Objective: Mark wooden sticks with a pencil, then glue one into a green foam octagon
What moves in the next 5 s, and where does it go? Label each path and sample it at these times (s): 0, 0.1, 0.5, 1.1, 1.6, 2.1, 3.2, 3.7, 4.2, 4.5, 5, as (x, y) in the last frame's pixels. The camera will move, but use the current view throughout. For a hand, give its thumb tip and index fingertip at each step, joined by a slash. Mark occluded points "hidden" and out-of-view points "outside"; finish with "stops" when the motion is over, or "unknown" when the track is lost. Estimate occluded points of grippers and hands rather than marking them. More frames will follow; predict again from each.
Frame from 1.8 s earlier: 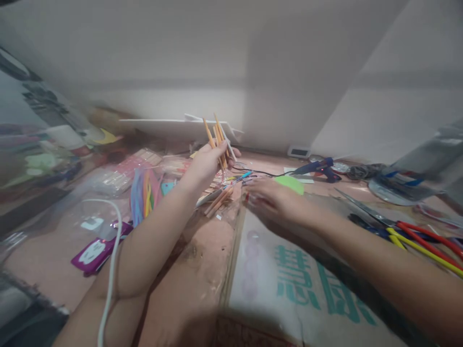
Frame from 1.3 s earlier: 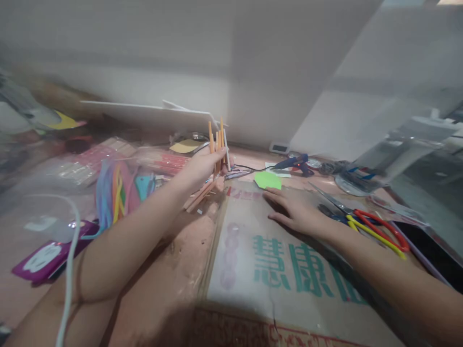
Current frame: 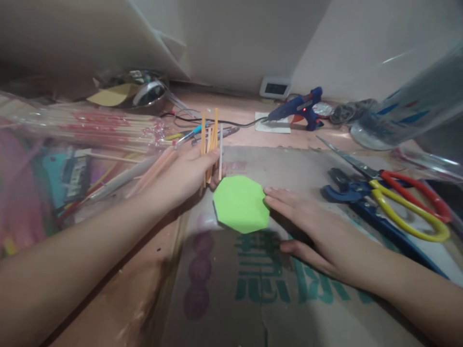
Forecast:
green foam octagon: (241, 203) (240, 208) (264, 242) (269, 243) stops
bunch of short wooden sticks: (210, 145) (210, 153) (237, 171) (218, 151) (231, 168) (215, 170) stops
single pale wooden stick: (221, 157) (221, 156) (243, 198) (256, 174) (258, 208) (266, 195) (246, 175) (278, 257) (279, 255) (280, 254) (278, 263)
blue hot glue gun: (298, 106) (298, 106) (298, 106) (298, 106) (298, 106) (298, 106) (298, 106) (291, 101) (315, 86) (336, 72) (354, 193)
left hand: (222, 151)/(220, 169) (224, 151)/(220, 168) (251, 183)/(241, 200) (224, 164)/(223, 165) (228, 173)/(231, 167) (271, 201)/(258, 220) (252, 172)/(251, 188) (269, 263)/(269, 253) (267, 264)/(262, 263) (267, 262)/(264, 260) (256, 270)/(254, 264)
right hand: (280, 244)/(262, 200) (291, 232)/(273, 195) (298, 226)/(279, 197) (258, 165)/(258, 174) (253, 187)/(260, 197) (263, 174)/(268, 189) (279, 192)/(291, 195) (292, 131)/(294, 115) unknown

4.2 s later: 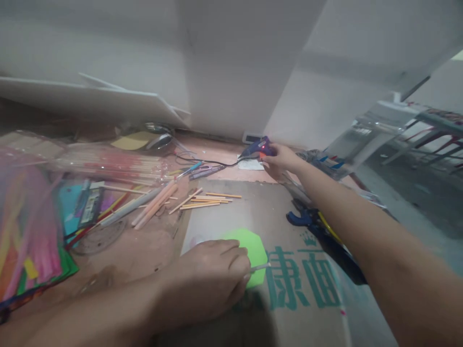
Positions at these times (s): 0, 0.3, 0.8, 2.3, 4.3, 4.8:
green foam octagon: (247, 253) (247, 253) (247, 253) (236, 247) (237, 249) (238, 258)
single pale wooden stick: (255, 269) (256, 267) (254, 276) (258, 275) (258, 266) (251, 257)
blue hot glue gun: (274, 145) (283, 140) (296, 216) (280, 223) (298, 209) (267, 150)
left hand: (245, 276)/(242, 277) (246, 275)/(244, 274) (237, 283)/(236, 279) (239, 281)/(241, 276) (240, 275)/(243, 265) (241, 264)/(240, 264)

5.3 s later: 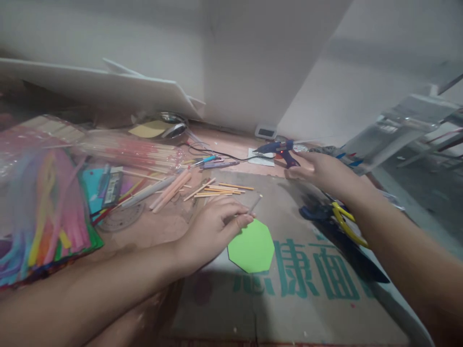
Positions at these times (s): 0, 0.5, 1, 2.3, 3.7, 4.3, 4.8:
green foam octagon: (250, 246) (256, 241) (258, 238) (257, 237) (255, 239) (262, 242) (262, 242)
single pale wooden stick: (251, 209) (273, 197) (266, 202) (263, 206) (264, 205) (268, 206) (269, 205)
left hand: (250, 214)/(253, 221) (260, 264)/(252, 250) (257, 275)/(264, 255) (256, 271)/(263, 253) (246, 264)/(248, 221) (250, 273)/(255, 245) (245, 265)/(249, 259)

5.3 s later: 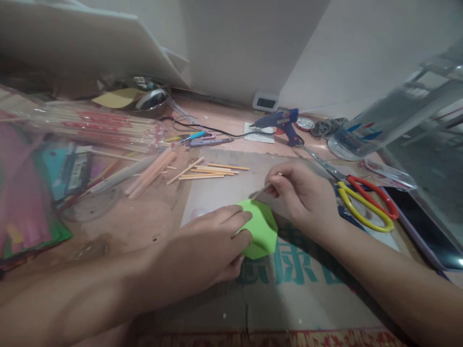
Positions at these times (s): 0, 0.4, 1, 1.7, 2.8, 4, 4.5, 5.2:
green foam octagon: (257, 227) (258, 228) (257, 229) (257, 228) (258, 228) (249, 231) (245, 232) (251, 231)
single pale wooden stick: (265, 188) (269, 181) (260, 190) (261, 190) (263, 188) (271, 227) (262, 191) (253, 189)
left hand: (237, 253)/(243, 243) (237, 252)/(245, 244) (235, 252)/(244, 244) (236, 252)/(245, 243) (241, 255)/(247, 245) (250, 225)/(258, 210) (243, 230)/(237, 210) (244, 252)/(235, 234)
right hand: (270, 176)/(267, 185) (277, 169)/(272, 179) (266, 179)/(263, 187) (264, 180)/(262, 187) (262, 181)/(260, 190) (278, 246)/(276, 260) (258, 197)/(253, 187) (247, 188)/(246, 197)

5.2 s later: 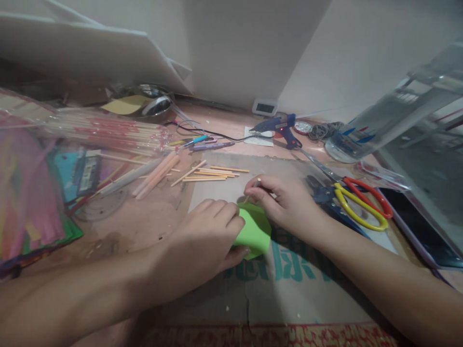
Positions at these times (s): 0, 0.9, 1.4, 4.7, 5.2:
single pale wooden stick: (252, 190) (265, 192) hidden (235, 175) (235, 175)
left hand: (244, 250)/(236, 234) (261, 190)/(259, 184) (222, 180)/(218, 190) (239, 174)/(237, 180) (240, 175)/(237, 180)
right hand: (247, 189)/(247, 198) (257, 219)/(261, 211) (252, 268)/(247, 244) unknown

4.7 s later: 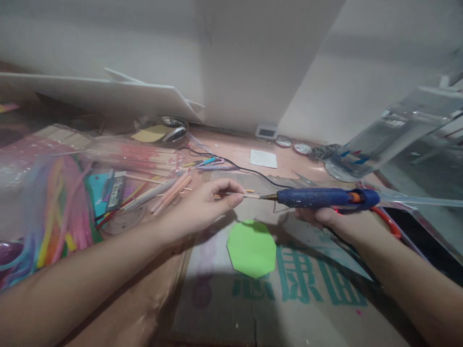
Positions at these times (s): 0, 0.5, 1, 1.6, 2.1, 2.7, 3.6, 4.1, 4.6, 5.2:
single pale wooden stick: (241, 196) (241, 195) (241, 193) (240, 194) (241, 207) (265, 194) (259, 207) (260, 212) (258, 205) (261, 212)
blue hot glue gun: hidden hidden (320, 184) (280, 146) stops
left hand: (244, 195)/(243, 199) (245, 195)/(243, 199) (246, 194)/(246, 198) (242, 193)/(232, 194) (245, 209)/(246, 194) (251, 267)/(248, 254) (257, 281)/(264, 260) stops

